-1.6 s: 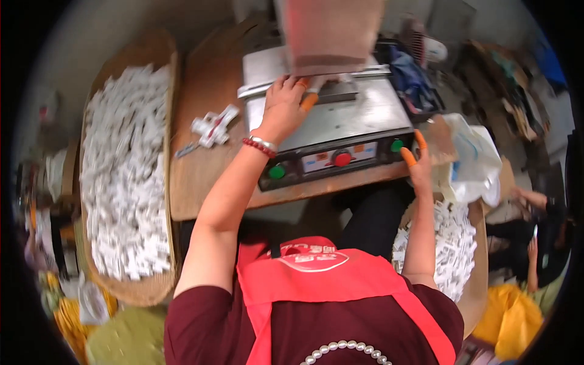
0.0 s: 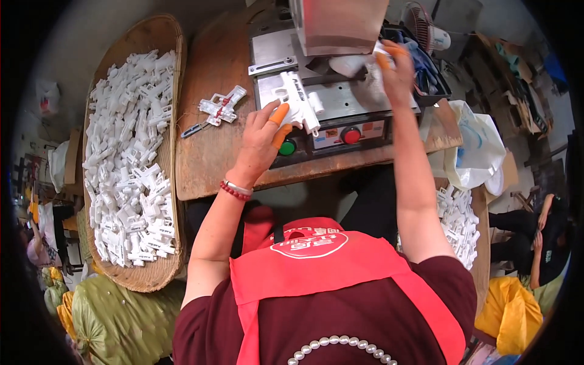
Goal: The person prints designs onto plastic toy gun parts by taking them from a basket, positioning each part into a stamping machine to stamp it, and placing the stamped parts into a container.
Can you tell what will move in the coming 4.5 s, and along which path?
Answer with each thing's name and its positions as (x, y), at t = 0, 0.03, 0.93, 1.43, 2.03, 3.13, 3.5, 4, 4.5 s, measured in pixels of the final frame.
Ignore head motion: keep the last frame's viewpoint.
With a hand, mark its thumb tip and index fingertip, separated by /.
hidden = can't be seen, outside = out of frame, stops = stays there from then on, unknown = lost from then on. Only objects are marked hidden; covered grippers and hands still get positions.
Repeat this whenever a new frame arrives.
white plastic toy gun part: (358, 62) (374, 66) hidden hidden hidden hidden hidden hidden hidden
white plastic toy gun part: (297, 102) (292, 101) (322, 58) stops
white plastic toy gun part: hidden hidden hidden hidden hidden (336, 202) (347, 206) (335, 203) (362, 208)
left hand: (289, 128)/(286, 106) (288, 123)/(285, 102) (282, 151)/(281, 118) (169, 194)/(168, 180) (172, 150)/(159, 142) (331, 187)/(326, 168) (341, 184)/(333, 171) (322, 225)/(326, 188) (337, 220)/(350, 193)
right hand: (378, 55)/(386, 49) (397, 68)/(405, 60) (402, 123)/(414, 108) (413, 174)/(418, 160) (369, 207)/(388, 190) (381, 208)/(398, 190) (346, 224)/(361, 185) (327, 209)/(328, 196) (497, 233)/(496, 229)

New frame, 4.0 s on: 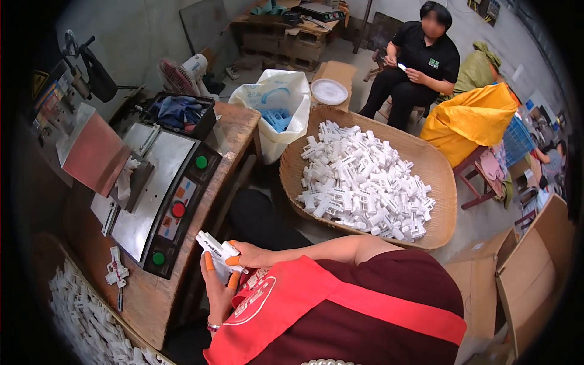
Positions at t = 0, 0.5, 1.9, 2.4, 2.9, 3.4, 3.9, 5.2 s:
white plastic toy gun part: (220, 255) (227, 240) (131, 244) (129, 258) (137, 242) (131, 172) (119, 204) (139, 149)
left hand: (236, 274)/(208, 252) (235, 262)/(216, 239) (148, 259)/(126, 251) (149, 275)/(127, 266) (160, 265)/(137, 253) (132, 179)/(126, 175) (154, 259)/(138, 249) (129, 227)/(113, 214)
right hand: (225, 262)/(221, 254) (368, 118)/(365, 118) (206, 151)/(207, 132) (155, 158)/(146, 153) (141, 159)/(140, 154) (269, 133)/(262, 120) (217, 143)/(218, 128) (180, 127)/(177, 118)

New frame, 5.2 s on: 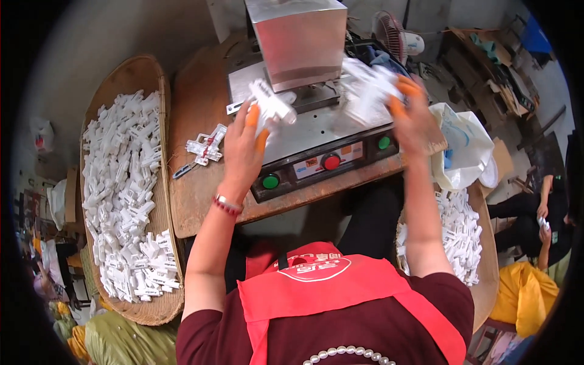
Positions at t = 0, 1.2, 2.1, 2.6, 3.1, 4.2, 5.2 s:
white plastic toy gun part: (272, 103) hidden (365, 87) hidden hidden hidden hidden
white plastic toy gun part: hidden (177, 240) (258, 132) (300, 89) hidden (318, 86) hidden
left hand: (264, 131)/(258, 107) (175, 238)/(169, 229) (255, 159)/(249, 136) (292, 106)/(286, 91) (177, 205)/(177, 196) (269, 148)/(261, 121) (208, 186)/(204, 172)
right hand: (393, 97)/(397, 87) (404, 130)/(407, 119) (381, 86)/(388, 74) (393, 140)/(403, 121) (396, 132)/(400, 117) (332, 77)/(335, 71) (401, 134)/(409, 121)

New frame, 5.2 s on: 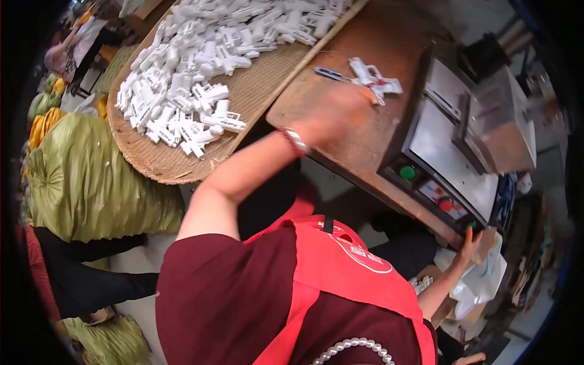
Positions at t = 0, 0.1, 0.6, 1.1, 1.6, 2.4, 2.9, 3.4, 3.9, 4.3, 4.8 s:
white plastic toy gun part: hidden hidden (276, 54) (458, 136) (473, 130) (473, 130) (473, 130) (473, 130) (475, 138) (506, 207) hidden
white plastic toy gun part: hidden hidden hidden hidden hidden hidden hidden (192, 146) (434, 109) (441, 121) (442, 135)
left hand: (350, 112)/(361, 100) (263, 86)/(267, 81) (267, 57)/(268, 39) (432, 139)/(446, 125) (446, 154)/(459, 132) (290, 20)/(282, 5) (242, 91)/(245, 74) (190, 143)/(190, 128) (448, 94)/(439, 63) (438, 152)/(461, 143) (416, 144)/(436, 129)
right hand: (470, 226)/(480, 224) (473, 231)/(481, 226) (487, 209)/(498, 202) (495, 161)/(500, 161) (479, 253)/(493, 247) (474, 243)/(483, 238) (475, 237)/(485, 232) (472, 224)/(483, 221) (484, 151)/(490, 146) (511, 223)/(519, 223) (479, 221)/(486, 218)

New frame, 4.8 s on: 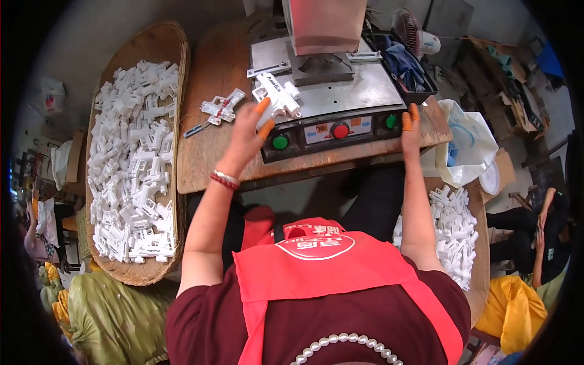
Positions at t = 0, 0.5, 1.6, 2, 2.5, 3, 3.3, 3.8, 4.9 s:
white plastic toy gun part: (277, 97) (328, 63) (328, 68) (327, 70) (381, 74) hidden hidden hidden hidden
white plastic toy gun part: hidden hidden (171, 161) (229, 94) (290, 89) (325, 64) (327, 64) (331, 63) hidden
left hand: (268, 121)/(266, 98) (317, 66)/(314, 62) (176, 167)/(163, 167) (226, 88)/(218, 82) (279, 114)/(272, 91) (319, 67)/(314, 62) (321, 75)/(315, 63) (322, 63)/(323, 61) (177, 135)/(178, 130)
right hand: (404, 114)/(412, 104) (396, 116)/(407, 110) (418, 128)/(425, 117) (355, 68)/(355, 56) (401, 74)/(404, 64) (410, 126)/(417, 111) (401, 114)/(408, 104) (396, 114)/(403, 103) (417, 124)/(424, 115)

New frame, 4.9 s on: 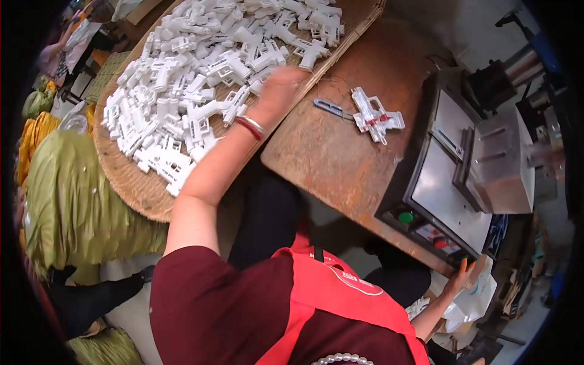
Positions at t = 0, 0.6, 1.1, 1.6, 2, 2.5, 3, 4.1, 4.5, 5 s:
white plastic toy gun part: hidden (277, 63) (477, 174) (478, 181) (483, 187) (489, 196) (495, 205) hidden hidden hidden
white plastic toy gun part: hidden hidden hidden hidden hidden (308, 78) (449, 160) hidden hidden (475, 175)
white plastic toy gun part: hidden hidden hidden hidden hidden hidden hidden hidden (239, 86) (444, 171)
left hand: (302, 84)/(306, 80) (263, 84)/(252, 68) (458, 168)/(467, 156) (405, 209)/(432, 185) (255, 98)/(253, 91) (326, 76)/(310, 55) (423, 169)/(441, 152) (254, 94)/(255, 92) (232, 82)/(228, 68) (421, 183)/(438, 164)
right hand: (466, 259)/(474, 254) (485, 205)/(491, 195) (495, 288)/(505, 282) (457, 251)/(471, 246) (464, 257)/(473, 251) (476, 240)/(485, 233) (494, 199)/(500, 198) (467, 258)/(473, 252) (468, 255)/(485, 255) (487, 184)/(493, 182)

